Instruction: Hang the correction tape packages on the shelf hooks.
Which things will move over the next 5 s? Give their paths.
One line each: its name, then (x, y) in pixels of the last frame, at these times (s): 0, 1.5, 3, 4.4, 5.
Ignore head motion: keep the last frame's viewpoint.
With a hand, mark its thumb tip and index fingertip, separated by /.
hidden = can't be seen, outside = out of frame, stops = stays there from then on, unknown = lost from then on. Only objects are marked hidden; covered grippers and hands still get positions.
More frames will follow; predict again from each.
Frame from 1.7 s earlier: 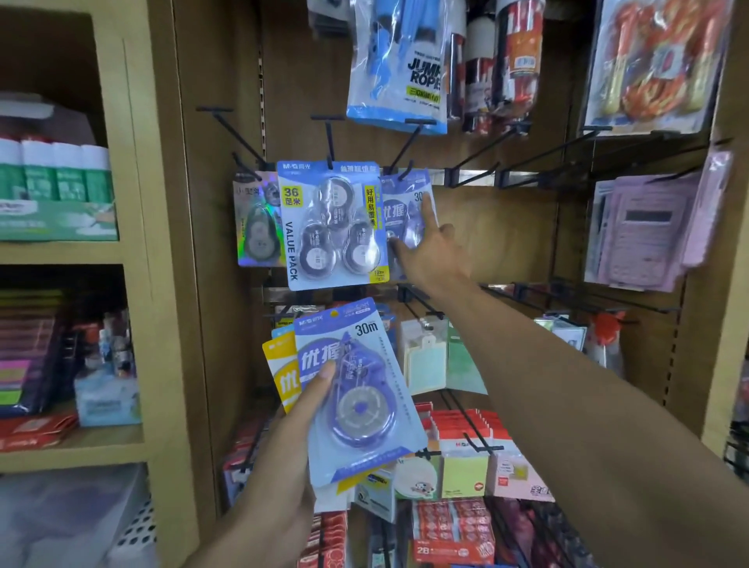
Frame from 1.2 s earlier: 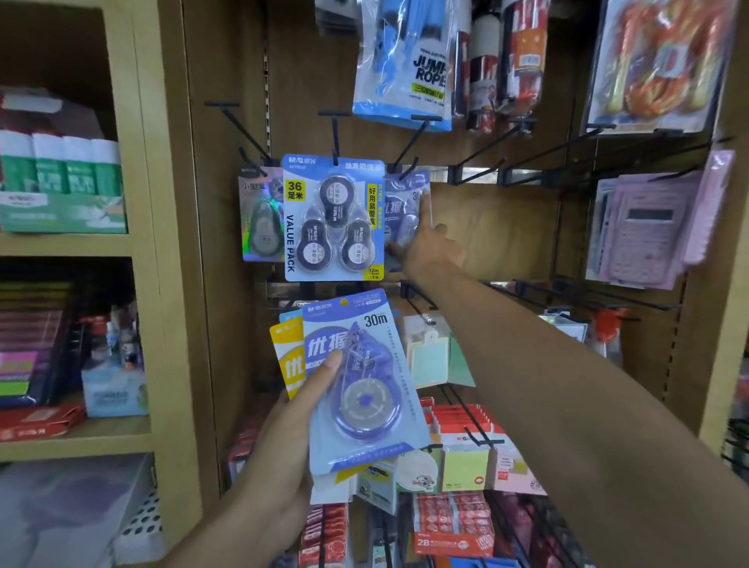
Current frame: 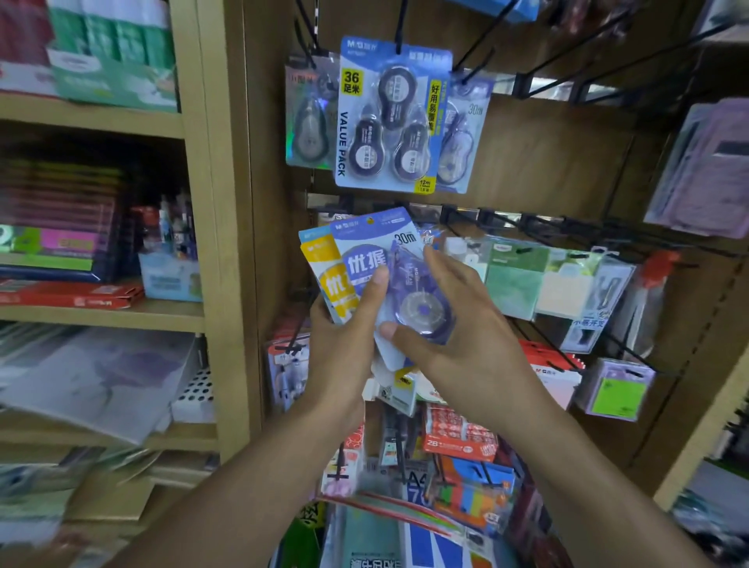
purple 30m correction tape pack: (396, 285) (483, 127) (466, 138) stops
yellow 30m correction tape pack: (332, 281) (395, 274) (350, 301) (505, 96) (498, 107)
light blue 30m correction tape pack: hidden (329, 195) (306, 244) (360, 307) (349, 296)
left hand: (387, 276)/(373, 271) (382, 251)/(376, 243) (369, 287)/(367, 282) (348, 285)/(355, 291) (337, 275)/(337, 282)
right hand: (388, 321)/(426, 239) (469, 159)/(501, 112) (369, 351)/(374, 283) (487, 132)/(517, 82) (491, 138)/(516, 92)

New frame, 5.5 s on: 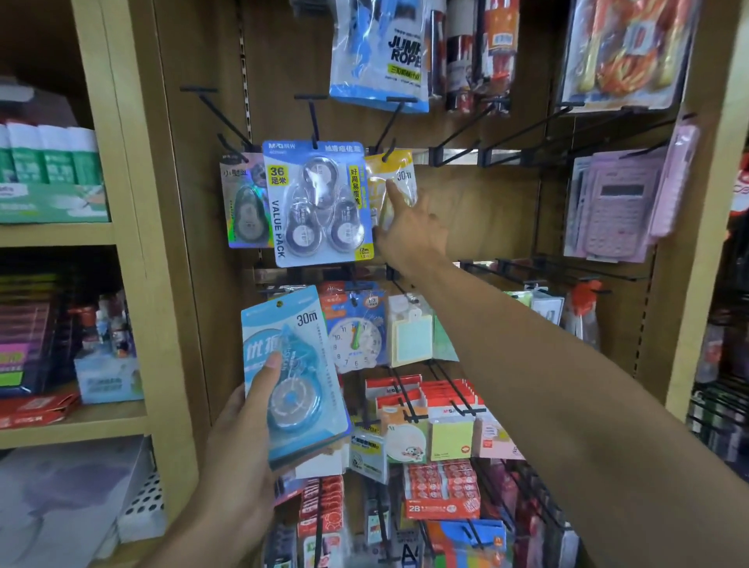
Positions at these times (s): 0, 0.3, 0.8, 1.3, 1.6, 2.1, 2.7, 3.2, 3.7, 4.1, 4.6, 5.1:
yellow 30m correction tape pack: (391, 196) (386, 197) (386, 206) (366, 218) (366, 218) (366, 218) (366, 218) (366, 218) hidden hidden hidden hidden
light blue 30m correction tape pack: (295, 375) (302, 370) (315, 362) (308, 369) (310, 385) (321, 385) (408, 215) (405, 189) (393, 199) (389, 196) (388, 202) (383, 204)
pink holographic correction tape pack: hidden hidden hidden hidden (255, 367) (259, 388) (318, 376) (308, 366) (305, 364) (275, 369) (296, 365) (254, 362)
right hand: (379, 224)/(393, 180) (375, 229)/(391, 180) (388, 231)/(397, 180) (307, 403)/(309, 345) (302, 423)/(300, 368) (315, 429)/(314, 366) (399, 249)/(419, 207) (398, 211)/(416, 168) (383, 226)/(394, 181) (388, 230)/(384, 187) (380, 231)/(382, 190) (255, 399)/(256, 332)

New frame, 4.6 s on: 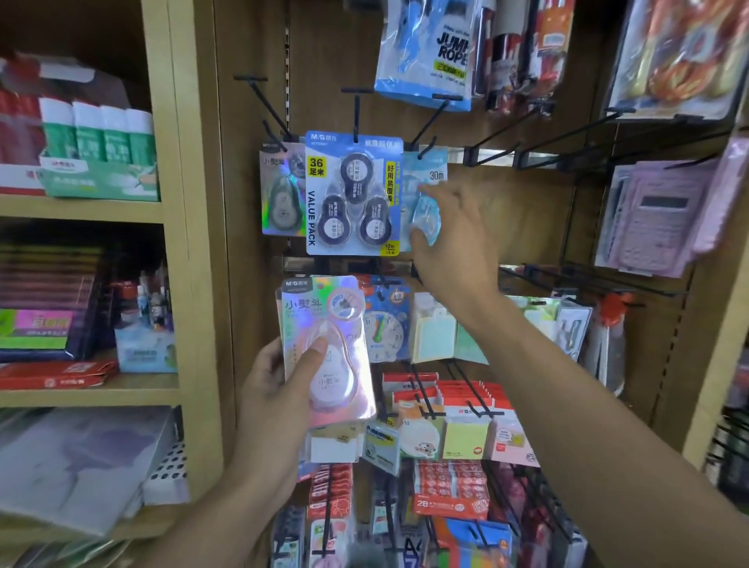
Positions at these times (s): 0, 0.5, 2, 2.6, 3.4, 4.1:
pink holographic correction tape pack: (328, 351) (290, 345) (270, 168) (268, 168) (272, 183) (269, 186)
green holographic correction tape pack: hidden (238, 320) (195, 359) (206, 354) (208, 337) (202, 305)
left hand: (320, 344)/(310, 332) (283, 334)/(285, 331) (180, 363)/(178, 339) (194, 357)/(190, 335) (191, 342)/(191, 319) (186, 311)/(185, 289)
right hand: (416, 227)/(420, 187) (289, 380)/(293, 316) (258, 181)/(271, 139) (255, 173)/(270, 145) (256, 202)/(271, 161) (268, 236)/(254, 216)

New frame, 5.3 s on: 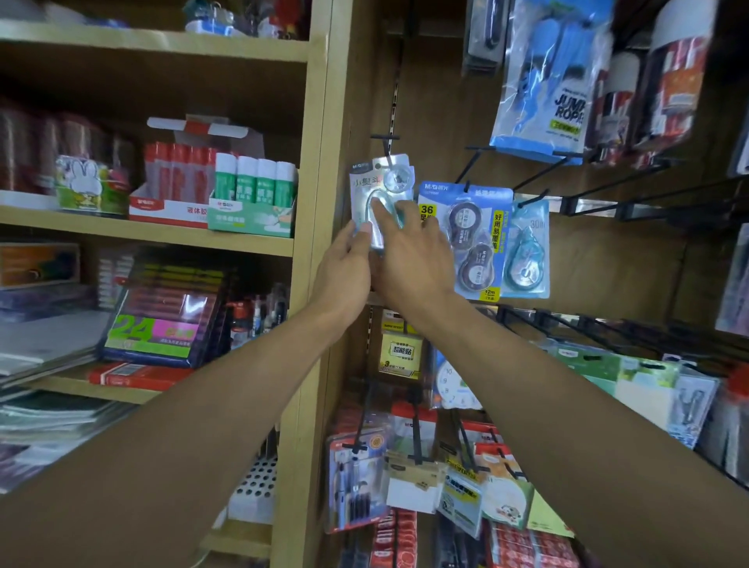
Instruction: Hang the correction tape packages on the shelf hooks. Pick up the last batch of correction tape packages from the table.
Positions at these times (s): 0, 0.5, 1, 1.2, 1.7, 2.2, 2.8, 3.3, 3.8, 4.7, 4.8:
green holographic correction tape pack: (383, 203) (386, 209) (386, 213) (387, 219) (384, 220) (386, 222) (388, 235) hidden hidden hidden hidden
left hand: (366, 225)/(365, 214) (370, 222)/(372, 224) (340, 274)/(359, 215) (339, 280)/(356, 209) (338, 291)/(354, 229) (341, 289)/(349, 237) (332, 308)/(347, 257) outside outside outside outside
right hand: (373, 247)/(381, 195) (370, 236)/(391, 192) (375, 237)/(388, 191) (379, 238)/(390, 194) (363, 242)/(380, 205) (375, 252)/(374, 238) (381, 355)/(372, 350) outside outside outside outside

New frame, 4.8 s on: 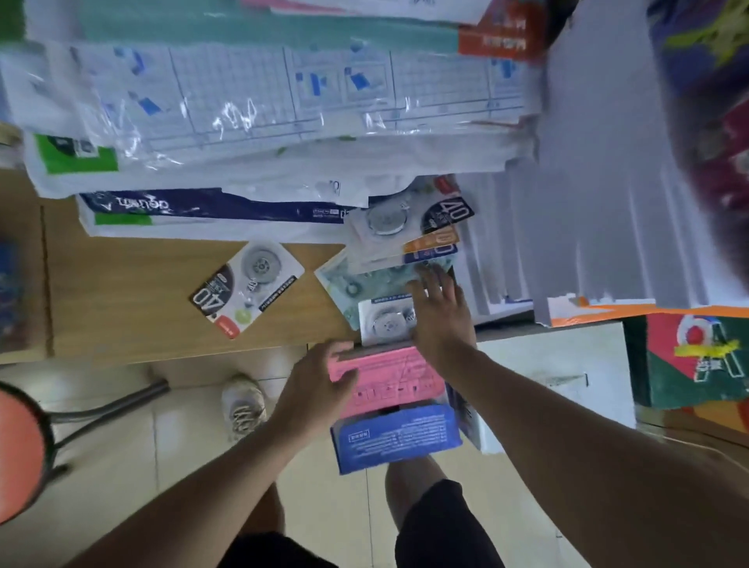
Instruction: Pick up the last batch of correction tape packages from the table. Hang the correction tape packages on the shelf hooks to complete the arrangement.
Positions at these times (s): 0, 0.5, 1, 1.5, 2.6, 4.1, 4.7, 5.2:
blue and white 40m correction tape pack: (390, 320) (350, 303) (268, 322) (236, 321) (68, 359) outside hidden hidden
black and white 40m correction tape pack: (407, 215) (407, 215) (408, 218) (383, 281) (178, 369) (203, 323) hidden hidden
orange and white 40m correction tape pack: (407, 248) (407, 248) (404, 244) (355, 323) (126, 365) (140, 328) hidden hidden
black and white 40m correction tape pack: (247, 286) (247, 286) (247, 286) (247, 286) (234, 297) (260, 323) hidden hidden
left hand: (354, 372)/(350, 344) (342, 323)/(330, 320) (277, 343)/(271, 333) (254, 338)/(245, 326) (171, 382)/(169, 359) (220, 374)/(189, 330) unknown
right hand: (426, 322)/(413, 284) (391, 279)/(406, 244) (391, 203)/(402, 238) (362, 301)/(367, 292) (261, 283)/(236, 245) (289, 392)/(289, 339) unknown

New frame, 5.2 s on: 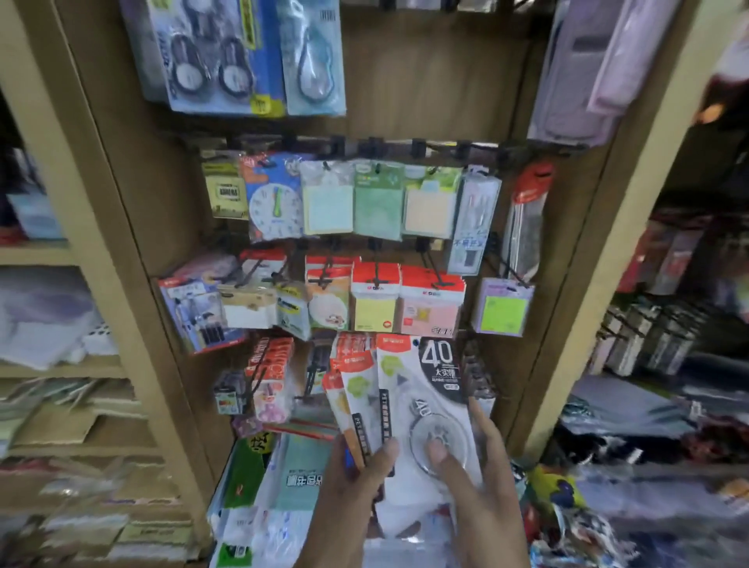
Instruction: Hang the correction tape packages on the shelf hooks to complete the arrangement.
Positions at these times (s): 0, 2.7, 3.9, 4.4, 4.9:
blue and white 40m correction tape pack: (332, 398) hidden hidden hidden (349, 131)
black and white 40m correction tape pack: (363, 422) (355, 246) (396, 28) (390, 50) (384, 61)
orange and white 40m correction tape pack: (345, 422) (291, 238) hidden hidden (327, 229)
black and white 40m correction tape pack: (426, 427) outside outside outside hidden
left hand: (422, 445)/(385, 412) (336, 218)/(338, 223) unknown
right hand: (429, 453)/(467, 394) (376, 110)/(378, 81) (377, 59)/outside (373, 75)/(412, 22) (381, 99)/(403, 64)

